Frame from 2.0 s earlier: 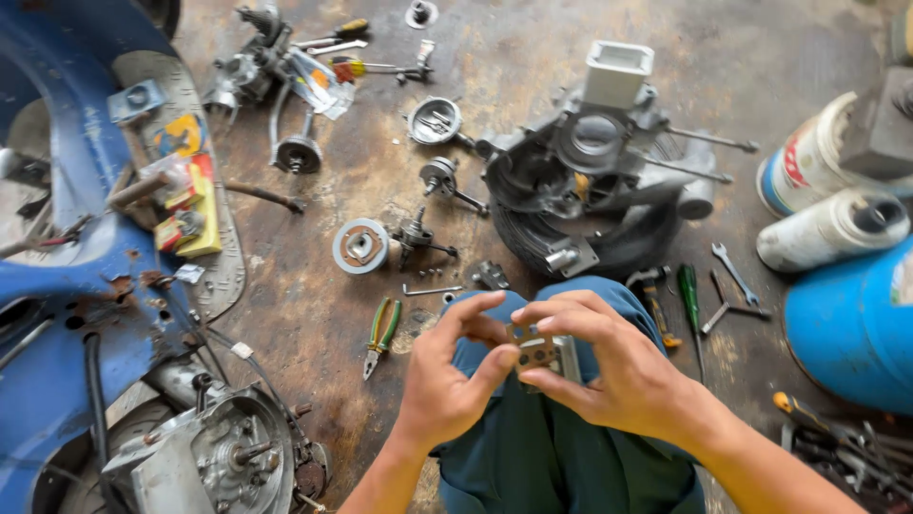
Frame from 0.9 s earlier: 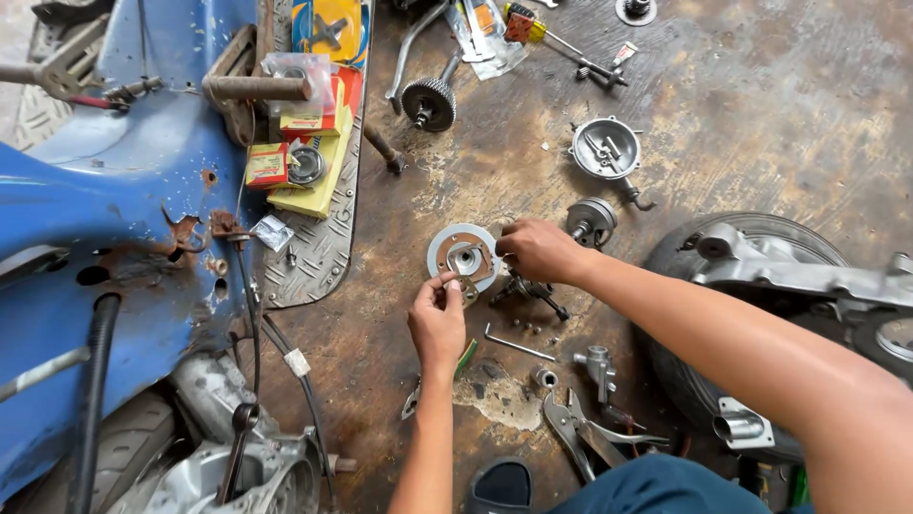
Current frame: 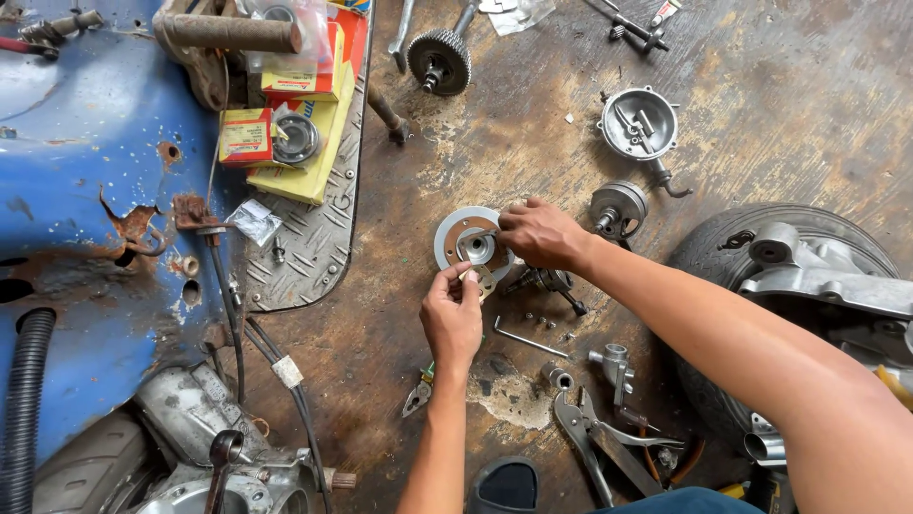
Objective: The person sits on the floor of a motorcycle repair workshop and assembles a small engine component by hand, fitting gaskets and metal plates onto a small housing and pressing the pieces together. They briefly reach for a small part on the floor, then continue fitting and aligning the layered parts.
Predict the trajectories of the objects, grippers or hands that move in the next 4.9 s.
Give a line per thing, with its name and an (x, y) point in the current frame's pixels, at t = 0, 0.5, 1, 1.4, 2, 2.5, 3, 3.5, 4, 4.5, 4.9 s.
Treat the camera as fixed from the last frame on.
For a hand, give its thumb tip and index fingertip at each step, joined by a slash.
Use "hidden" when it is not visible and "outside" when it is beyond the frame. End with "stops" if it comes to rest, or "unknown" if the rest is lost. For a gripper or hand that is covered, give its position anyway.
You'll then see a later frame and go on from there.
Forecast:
brass plate with holes: (482, 284) (489, 283) (507, 284) (687, 446) outside outside outside hidden hidden hidden outside
left hand: (469, 279)/(468, 268) (474, 278)/(474, 267) (493, 275)/(492, 264) (676, 436)/(679, 400) outside outside outside outside outside outside outside
right hand: (515, 237)/(508, 243) (517, 249)/(506, 250) (538, 247)/(543, 235) (819, 449)/(796, 440) outside outside outside outside outside outside outside

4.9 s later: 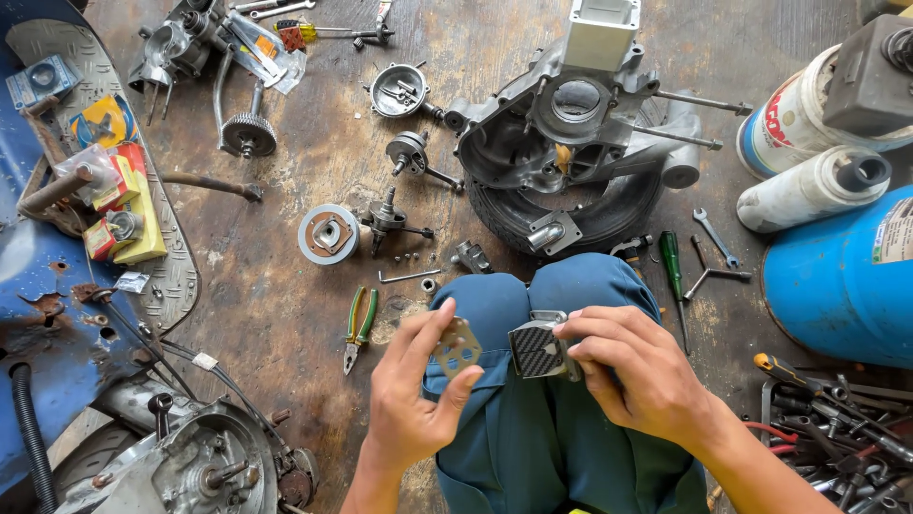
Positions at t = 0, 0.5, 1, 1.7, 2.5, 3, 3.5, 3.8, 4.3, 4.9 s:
grey metal reed valve housing: (541, 347) (541, 348) (564, 345) (587, 339) (608, 336) (610, 329) (614, 327) (617, 327) (621, 327) (641, 339)
brass plate with holes: (456, 347) (507, 352) (536, 377) (548, 368) (559, 359) stops
left hand: (481, 367)/(451, 304) (521, 371)/(505, 317) (550, 396)/(543, 348) (557, 379)/(554, 339) (572, 380)/(568, 322) (571, 378)/(569, 331) (573, 381)/(571, 334) (572, 379)/(571, 340) (569, 378)/(564, 340) (571, 383)/(561, 341)
right hand: (582, 360)/(578, 349) (580, 384)/(579, 373) (596, 368)/(596, 355) (600, 385)/(602, 372) (596, 382)/(600, 366) (592, 387)/(595, 368) (593, 386)/(593, 369) (596, 380)/(596, 365) (600, 376)/(601, 364) (619, 354)/(620, 347)

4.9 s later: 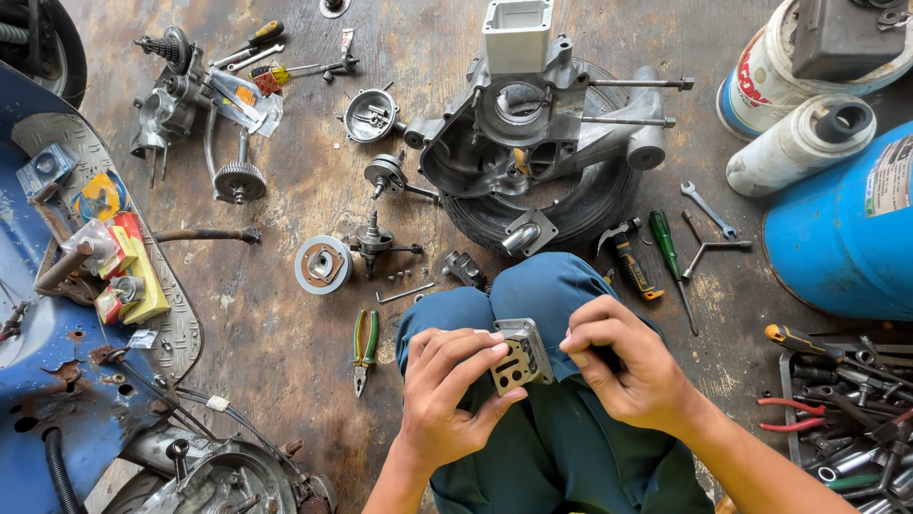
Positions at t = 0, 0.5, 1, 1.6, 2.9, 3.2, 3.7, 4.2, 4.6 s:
grey metal reed valve housing: (528, 348) (493, 377) (493, 377) (493, 377) (493, 377) (493, 377) (493, 377) hidden hidden
brass plate with holes: (512, 367) (524, 380) (521, 379) (515, 371) (530, 356) (523, 350) (543, 340) (506, 369) (504, 367)
left hand: (525, 389)/(506, 350) (538, 414)/(508, 367) (532, 414)/(507, 363) (525, 402)/(503, 353) (550, 416)/(489, 307) (493, 365)/(478, 297) (530, 330)/(531, 300) (500, 353)/(504, 333) (482, 346)/(498, 330)
right hand: (573, 353)/(568, 348) (548, 361)/(540, 363) (546, 362)/(538, 366) (549, 360)/(534, 359) (551, 377)/(532, 339) (545, 370)/(532, 329) (569, 362)/(548, 323) (530, 393)/(507, 349) (525, 381)/(502, 340)

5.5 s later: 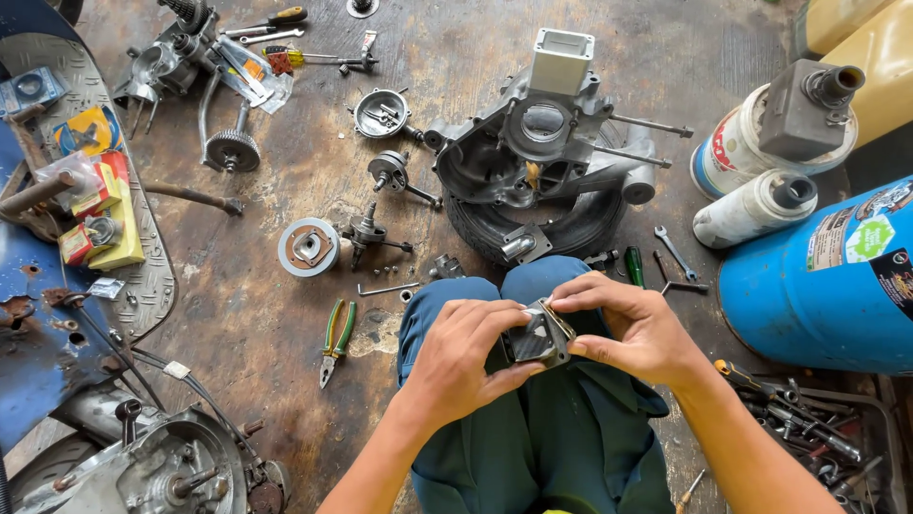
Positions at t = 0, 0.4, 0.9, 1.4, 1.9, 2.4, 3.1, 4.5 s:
grey metal reed valve housing: (532, 340) (534, 341) (530, 334) (529, 332) (540, 334) (552, 332) stops
brass plate with holes: (558, 323) (559, 325) (557, 320) (557, 321) (559, 323) (537, 328) stops
left hand: (537, 365)/(525, 316) (543, 365)/(525, 311) (526, 359)/(523, 305) (536, 349)/(523, 304) (525, 331)/(523, 302) (510, 327)/(516, 303) (500, 312)/(527, 305) (540, 347)/(539, 301)
right hand: (572, 350)/(555, 311) (572, 348)/(555, 310) (571, 344)/(557, 306) (571, 347)/(557, 306) (570, 352)/(560, 309) (553, 347)/(546, 305) stops

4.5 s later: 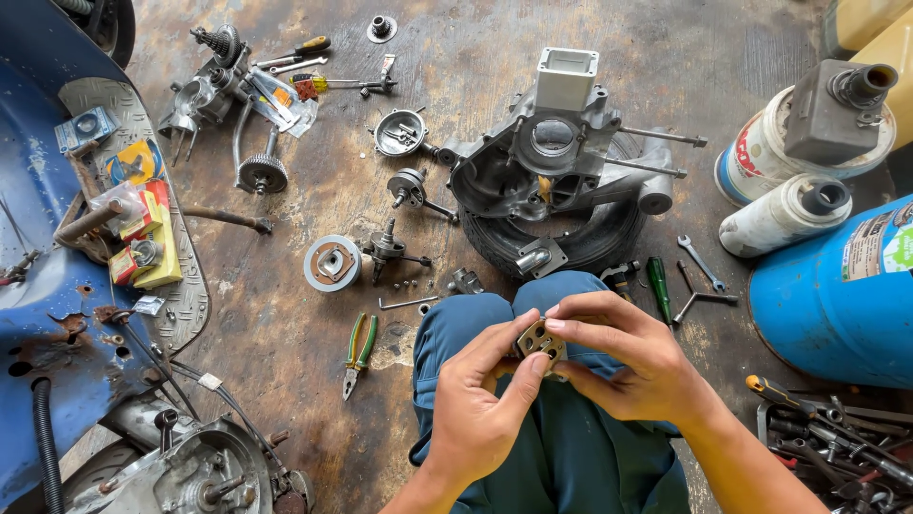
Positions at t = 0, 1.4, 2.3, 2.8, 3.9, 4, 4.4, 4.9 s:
brass plate with holes: (541, 344) hidden (551, 377) (752, 422) (549, 339) (543, 344) (508, 313) (483, 279)
left hand: (543, 366)/(543, 320) (556, 389)/(572, 368) (561, 381)/(565, 364) (768, 423)/(770, 410) (541, 330)/(546, 314) (534, 330)/(536, 318) (500, 305)/(499, 293) (485, 267)/(486, 265)
right hand: (561, 367)/(549, 328) (570, 376)/(575, 364) (574, 390)/(581, 376) (865, 451)/(851, 437) (675, 334)/(662, 328) (657, 320)/(645, 313) (527, 317)/(521, 308) (496, 322)/(497, 318)

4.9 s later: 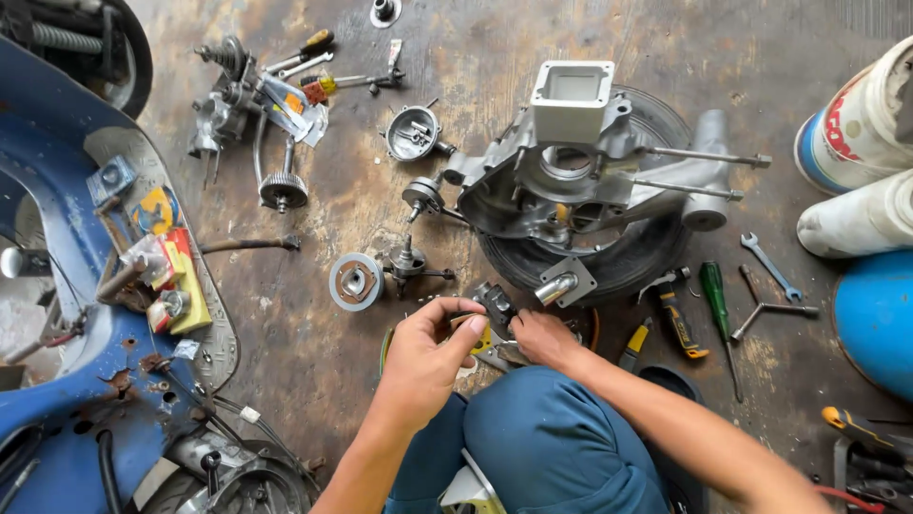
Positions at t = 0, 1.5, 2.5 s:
brass plate with holes: (478, 336) (496, 456) (502, 455)
left hand: (479, 324)/(482, 317) (498, 430)/(507, 413) (490, 424)/(515, 413)
right hand: (522, 332)/(523, 329) (523, 475)/(503, 452) (528, 470)/(510, 445)

